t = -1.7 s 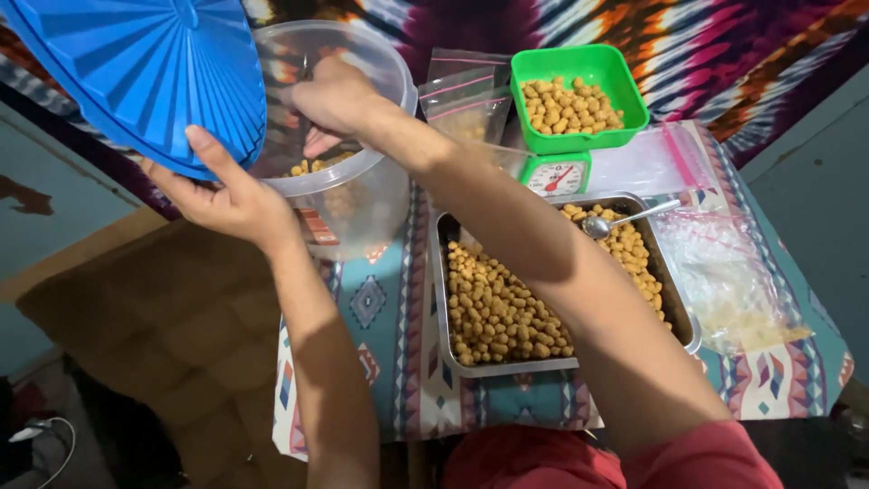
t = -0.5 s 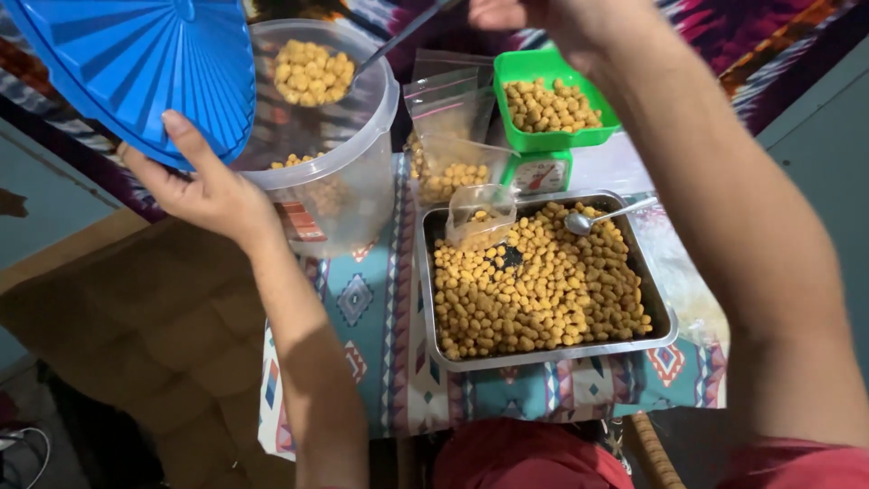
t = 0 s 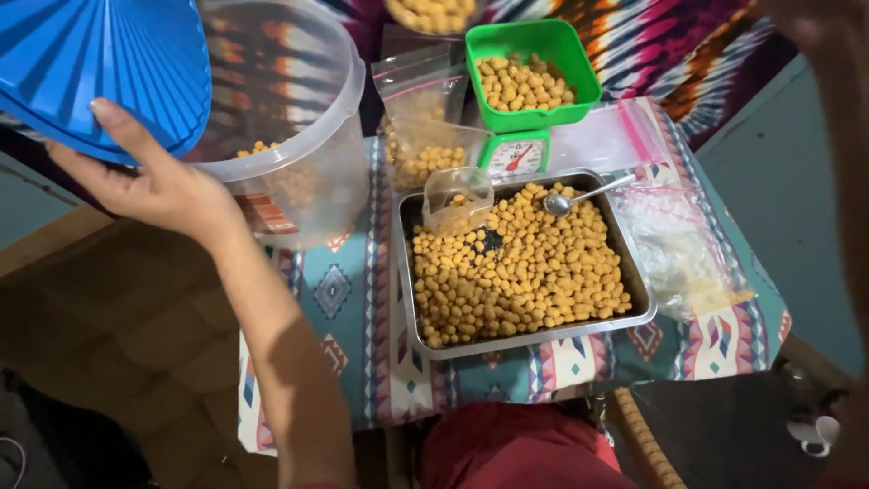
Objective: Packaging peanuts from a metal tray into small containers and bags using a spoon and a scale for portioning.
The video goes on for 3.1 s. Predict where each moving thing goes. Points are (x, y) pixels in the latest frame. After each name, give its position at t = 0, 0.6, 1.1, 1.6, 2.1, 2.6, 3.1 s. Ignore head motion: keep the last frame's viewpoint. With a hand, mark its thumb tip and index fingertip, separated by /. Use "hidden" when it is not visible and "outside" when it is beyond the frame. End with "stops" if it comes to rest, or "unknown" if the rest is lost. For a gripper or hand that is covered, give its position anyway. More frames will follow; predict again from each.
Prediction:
blue plastic lid: (106, 71) (112, 53) (113, 55) (81, 64) (54, 71) (63, 90) (71, 95)
large metal ladle: hidden (592, 18) (728, 30) (330, 33) (235, 101) (269, 79) (271, 75)
left hand: (102, 118)/(49, 111) (103, 117)/(56, 106) (111, 116)/(48, 108) (105, 124)/(71, 113) (94, 128)/(61, 119) stops

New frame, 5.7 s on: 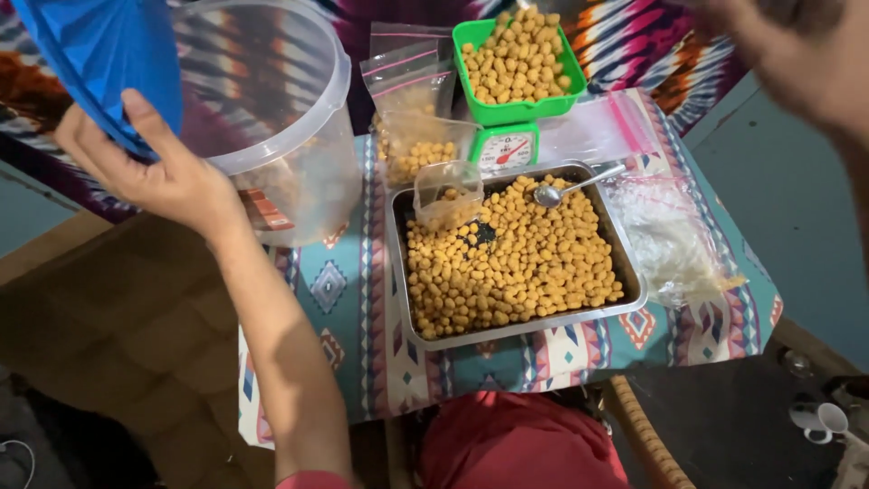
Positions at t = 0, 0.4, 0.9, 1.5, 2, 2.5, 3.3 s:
blue plastic lid: (109, 65) (107, 61) (112, 59) (37, 96) (41, 110) (55, 108) (84, 117)
large metal ladle: (557, 8) (601, 23) (726, 50) (288, 83) (240, 101) (269, 85) (268, 120)
left hand: (125, 103)/(123, 101) (123, 108)/(118, 103) (123, 104)/(108, 98) (80, 147)/(6, 151) (65, 156)/outside (87, 145)/(27, 136) (106, 137)/(75, 129)
right hand: outside (672, 85)/(666, 64) (703, 37)/(696, 18) (281, 65)/(274, 42) (237, 126)/(233, 123) (263, 114)/(255, 95) (235, 101)/(243, 109)

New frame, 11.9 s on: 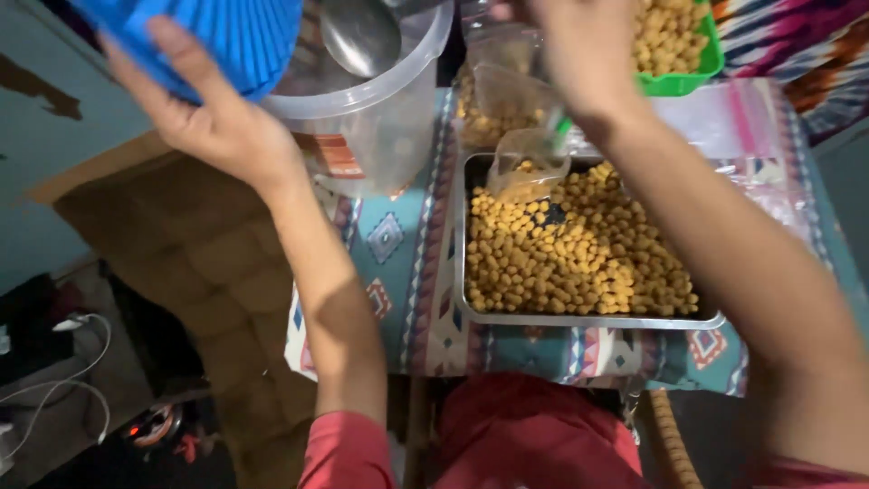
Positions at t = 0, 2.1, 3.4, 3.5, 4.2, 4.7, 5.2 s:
blue plastic lid: (201, 41) outside (357, 34) stops
large metal ladle: (369, 30) outside stops
green square scale bowl: (673, 41) (673, 41) (686, 134) (671, 151) (642, 172) (626, 164) (633, 184)
left hand: (166, 58)/(100, 31) (341, 34)/(316, 34) (607, 157)/(595, 137) (610, 179)/(580, 151) (560, 198)/(559, 168) (552, 198)/(552, 192) (545, 212)/(566, 202)

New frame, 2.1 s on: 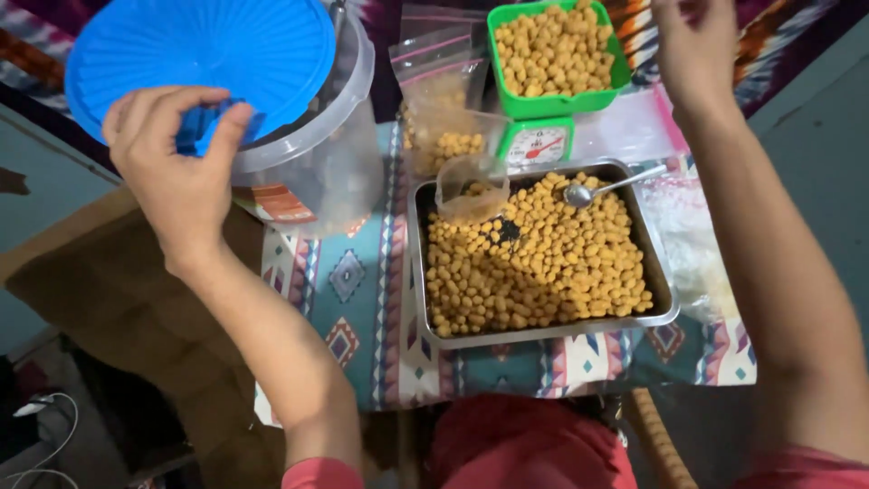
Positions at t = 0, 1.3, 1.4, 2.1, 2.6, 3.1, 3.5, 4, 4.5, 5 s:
blue plastic lid: (204, 61) (237, 86) stops
green square scale bowl: (557, 57) (590, 155) (583, 170) (568, 189) (552, 183) (560, 202) (574, 214) (596, 122) (556, 57) (548, 59)
left hand: (252, 101)/(228, 103) (525, 183)/(518, 163) (534, 203)/(508, 177) (500, 221)/(496, 193) (492, 222)/(492, 216) (483, 239)/(500, 228) (487, 241)/(507, 234) (497, 175)/(498, 139) (451, 213)/(457, 190) (439, 210)/(442, 184)

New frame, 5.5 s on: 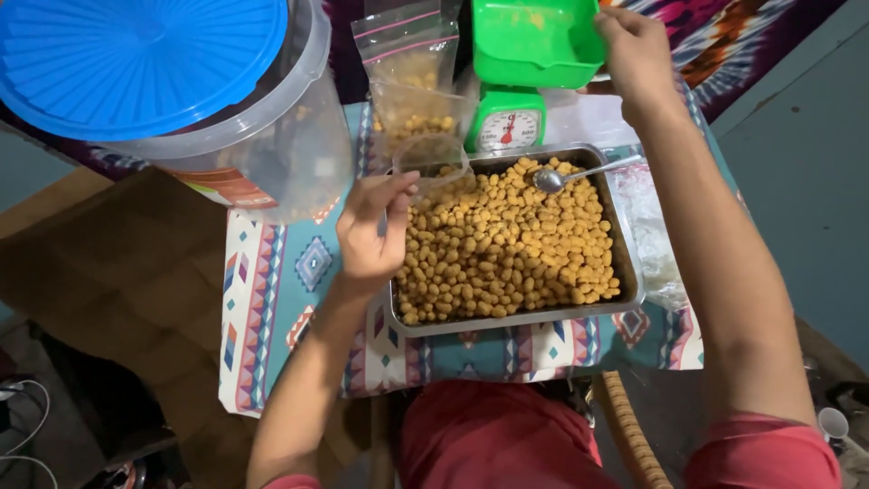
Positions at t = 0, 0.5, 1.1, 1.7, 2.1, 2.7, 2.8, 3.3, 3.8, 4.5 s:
small metal spoon: (581, 174) (581, 174) (581, 174) (581, 174) (581, 174) (581, 174) (581, 174) (559, 166) (494, 179) (500, 165)
left hand: (401, 197)/(411, 175) (403, 199)/(405, 174) (595, 357)/(666, 319) (501, 231)/(558, 245) (577, 267)/(602, 250) (437, 199)/(389, 133) (442, 198)/(399, 135) (437, 189)/(438, 179) (443, 201)/(412, 136) (439, 189)/(420, 157)
right hand: (600, 14)/(597, 7) (608, 16)/(596, 10) (597, 186)/(502, 175) (669, 220)/(646, 124) (644, 177)/(551, 166) (621, 168)/(671, 145) (613, 159)/(658, 144) (616, 131)/(615, 122) (558, 118)/(537, 131) (594, 90)/(569, 101)

